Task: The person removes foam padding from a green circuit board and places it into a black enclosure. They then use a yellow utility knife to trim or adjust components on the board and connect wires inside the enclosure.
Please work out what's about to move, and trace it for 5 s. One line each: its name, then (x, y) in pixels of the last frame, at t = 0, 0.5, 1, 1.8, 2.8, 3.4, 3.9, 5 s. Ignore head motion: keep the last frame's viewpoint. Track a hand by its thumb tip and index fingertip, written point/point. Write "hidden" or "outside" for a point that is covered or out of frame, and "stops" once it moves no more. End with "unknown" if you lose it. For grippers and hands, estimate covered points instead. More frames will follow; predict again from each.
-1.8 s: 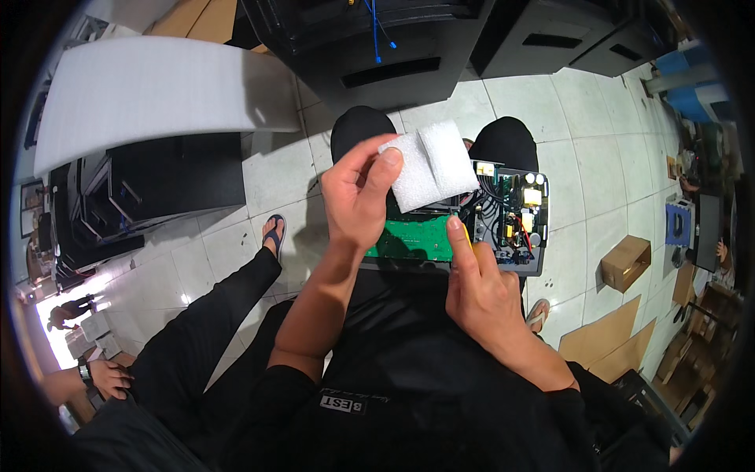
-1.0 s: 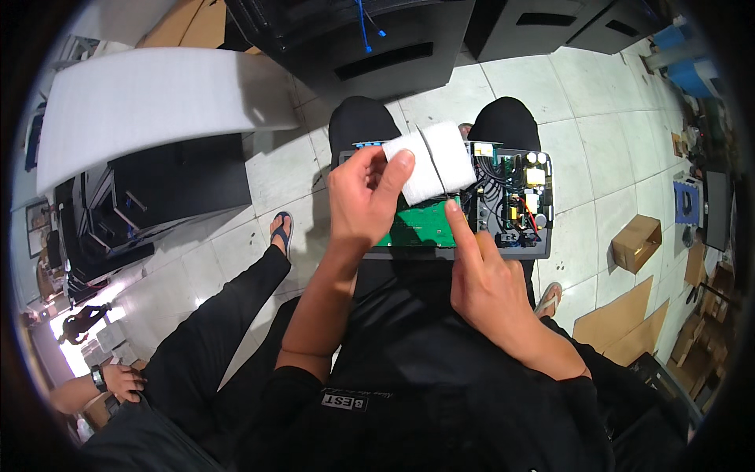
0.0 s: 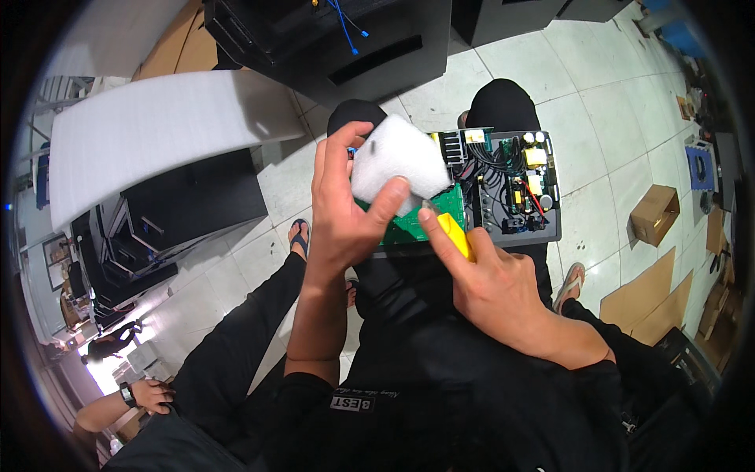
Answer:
yellow utility knife: (454, 234) (441, 238) (435, 232) (550, 196) (553, 122) (550, 140) (504, 191) (463, 230)
small white foam strip: (399, 163) (366, 168) (342, 176) (273, 132) outside (285, 73) (392, 162) (427, 181)
flat white foam block: hidden hidden hidden (280, 142) outside outside stops
left hand: (405, 175)/(368, 133) (359, 181)/(323, 137) (315, 181)/(309, 132) (243, 150)/(253, 120) outside (261, 93)/(251, 71) (395, 187)/(353, 150) (421, 208)/(401, 185)
right hand: (465, 269)/(426, 219) (457, 263)/(409, 233) (459, 265)/(404, 234) (575, 177)/(532, 188) (556, 137)/(549, 86) (567, 139)/(540, 123) (513, 212)/(496, 191) (460, 246)/(471, 209)

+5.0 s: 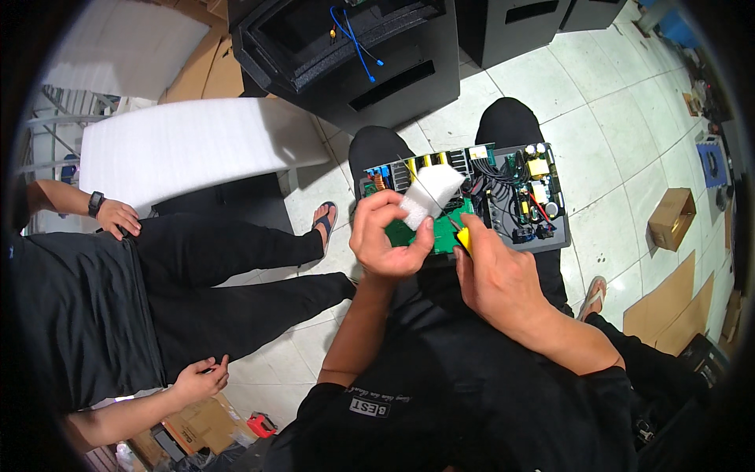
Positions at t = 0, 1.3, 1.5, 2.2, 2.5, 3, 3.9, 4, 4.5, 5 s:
yellow utility knife: (464, 237) (455, 243) (456, 243) (452, 231) (453, 231) (409, 193) (476, 87) (496, 80) (584, 115) (578, 123)
small white foam strip: (429, 195) (419, 201) (419, 201) (421, 201) (418, 200) (363, 147) (190, 101) (178, 91) (258, 94) (263, 22)
small white foam cube: hidden hidden hidden hidden hidden hidden hidden hidden (283, 114) (290, 37)
left hand: (426, 220)/(406, 198) (417, 225)/(417, 207) (418, 224)/(417, 206) (416, 224)/(414, 209) (431, 214)/(411, 185) (330, 130)/(293, 136) (230, 64)/(206, 65) (149, 89)/(162, 76) (238, 110)/(262, 105) (249, 29)/(251, 34)
right hand: (462, 252)/(469, 218) (459, 258)/(465, 227) (460, 257)/(467, 229) (474, 256)/(475, 236) (473, 257)/(475, 230) (456, 218)/(449, 170) (505, 127)/(494, 85) (514, 100)/(513, 76) (565, 113)/(567, 115) (578, 127)/(577, 102)

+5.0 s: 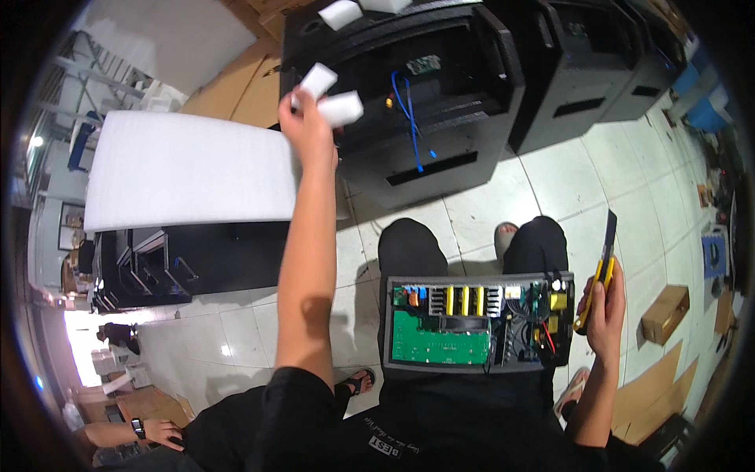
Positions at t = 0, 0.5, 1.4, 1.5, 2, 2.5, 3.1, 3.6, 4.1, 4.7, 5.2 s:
yellow utility knife: (599, 278) (606, 271) (445, 109) (437, 98) (444, 75) (458, 69) hidden hidden (476, 81) stops
small white foam strip: (315, 84) (268, 22) (387, 88) (399, 78) (410, 101) (403, 105) (403, 102) (412, 66) (411, 91) (413, 69) hidden
small white foam cube: (341, 110) (303, 24) (303, 24) (303, 24) (303, 24) hidden hidden hidden hidden hidden hidden
blue wires with connectors: (409, 118) (409, 118) (409, 118) (409, 118) (394, 146) (391, 147) (394, 146) (404, 92) (408, 130) (421, 125) (427, 120)
left hand: (298, 92)/(299, 93) (266, 21)/(255, 41) (387, 88)/(387, 83) (398, 76)/(399, 72) (412, 93)/(416, 105) (398, 94)/(407, 104) (398, 94)/(410, 101) (412, 101)/(414, 104) (389, 72)/(397, 83) (409, 89)/(412, 91) (410, 92)/(415, 95)
right hand: (597, 285)/(605, 256) (598, 280)/(616, 243) (452, 124)/(442, 92) (445, 112)/(437, 81) (452, 98)/(449, 60) (478, 79)/(465, 67) (430, 85)/(439, 74) (399, 62)/(405, 55) (400, 91)/(398, 82) (411, 68)/(417, 55) (408, 73)/(411, 71)

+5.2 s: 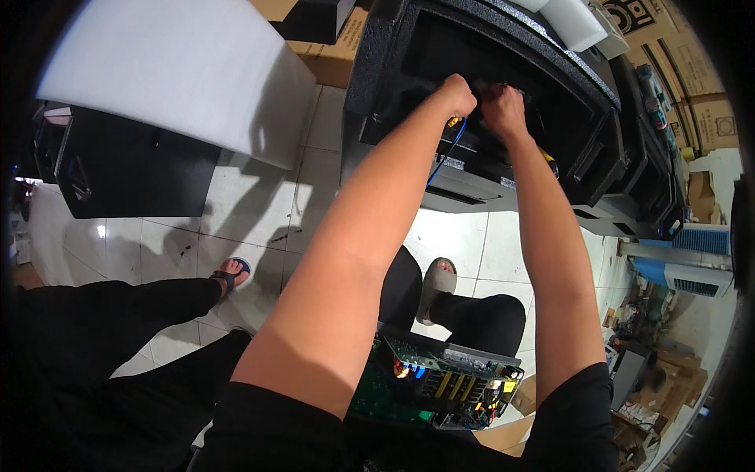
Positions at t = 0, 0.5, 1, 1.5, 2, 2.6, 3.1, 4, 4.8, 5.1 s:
blue wires with connectors: (455, 142) (460, 134) (465, 133) (471, 132) (476, 132) (476, 129) (476, 127) (475, 127) (480, 124) (474, 125)
left hand: (464, 105)/(464, 111) (464, 102)/(460, 102) (468, 102)/(465, 97) (466, 103)/(466, 97) (475, 103)/(470, 99) (477, 101)/(472, 98) (470, 103)/(468, 97) (474, 97)/(468, 96) (474, 99)/(473, 104) (477, 97)/(471, 97)
right hand: (483, 90)/(483, 89) (491, 85)/(499, 94) (484, 79)/(493, 83) (484, 76)/(492, 75) (502, 100)/(494, 90) (495, 79)/(509, 88) (505, 97)/(487, 84) (485, 79)/(506, 88) (498, 93)/(501, 94) (489, 82)/(503, 90)

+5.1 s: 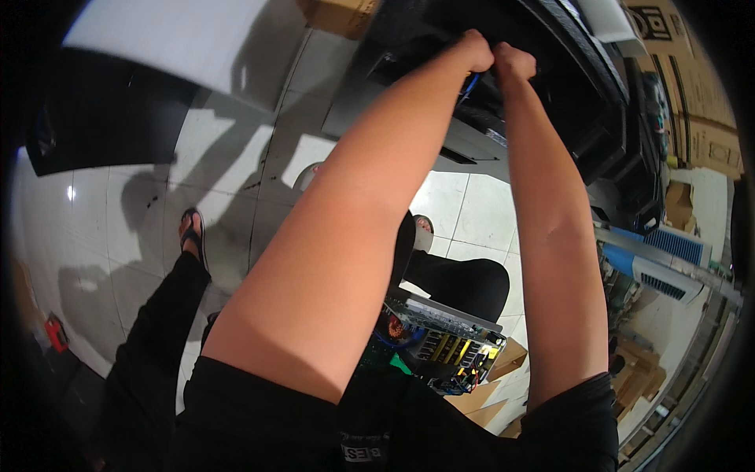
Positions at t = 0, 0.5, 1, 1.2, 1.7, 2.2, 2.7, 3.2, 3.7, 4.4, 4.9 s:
yellow utility knife: (544, 130) (544, 130) (542, 127) (541, 126) (539, 123) (590, 145) (603, 41) hidden hidden hidden hidden
amplifier module with green circuit board: (429, 343) (429, 343) (429, 343) (429, 343) (429, 343) (429, 343) (429, 343) (423, 347) (404, 327) (400, 311) (401, 309)
blue wires with connectors: (470, 85) (465, 83) (469, 84) (459, 86) (416, 68) (383, 63) stops
left hand: (482, 58)/(475, 56) (472, 58)/(471, 66) (477, 60)/(473, 60) (479, 58)/(472, 59) (439, 98)/(440, 82) (281, 252)/(287, 244) (292, 241)/(295, 223) (293, 259)/(294, 249) (340, 277)/(338, 259) (337, 237)/(325, 244) (305, 319)/(297, 319)
right hand: (496, 46)/(508, 57) (509, 59)/(494, 47) (501, 55)/(505, 54) (496, 52)/(502, 52) (543, 124)/(547, 125) (602, 168)/(595, 162) (619, 49)/(604, 55) (566, 279)/(559, 262) (499, 327)/(487, 318) (498, 292)/(482, 293) (479, 336)/(472, 329)

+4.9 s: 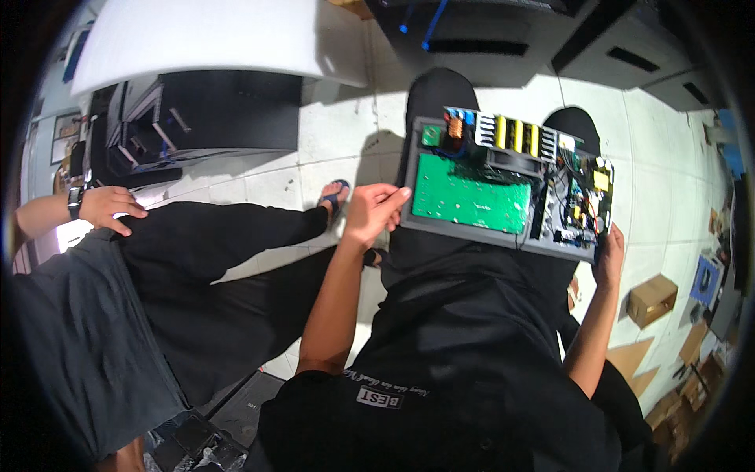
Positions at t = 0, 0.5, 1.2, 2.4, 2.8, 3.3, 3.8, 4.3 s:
amplifier module with green circuit board: (510, 186) (508, 187) (510, 188) (513, 169) (492, 174) (492, 180) (527, 195) (508, 193)
left hand: (408, 190)/(405, 199) (397, 217)/(402, 221) (409, 199)/(409, 198) (419, 96)/(415, 83) (446, 109)/(453, 110) (460, 123)/(468, 127) (400, 113)/(403, 106) (384, 207)/(379, 189)
right hand: (608, 221)/(598, 215) (602, 251)/(589, 254) (603, 245)/(595, 245) (543, 143)/(559, 126) (497, 117)/(497, 113) (482, 125)/(478, 120) (576, 136)/(571, 129) (595, 256)/(584, 249)

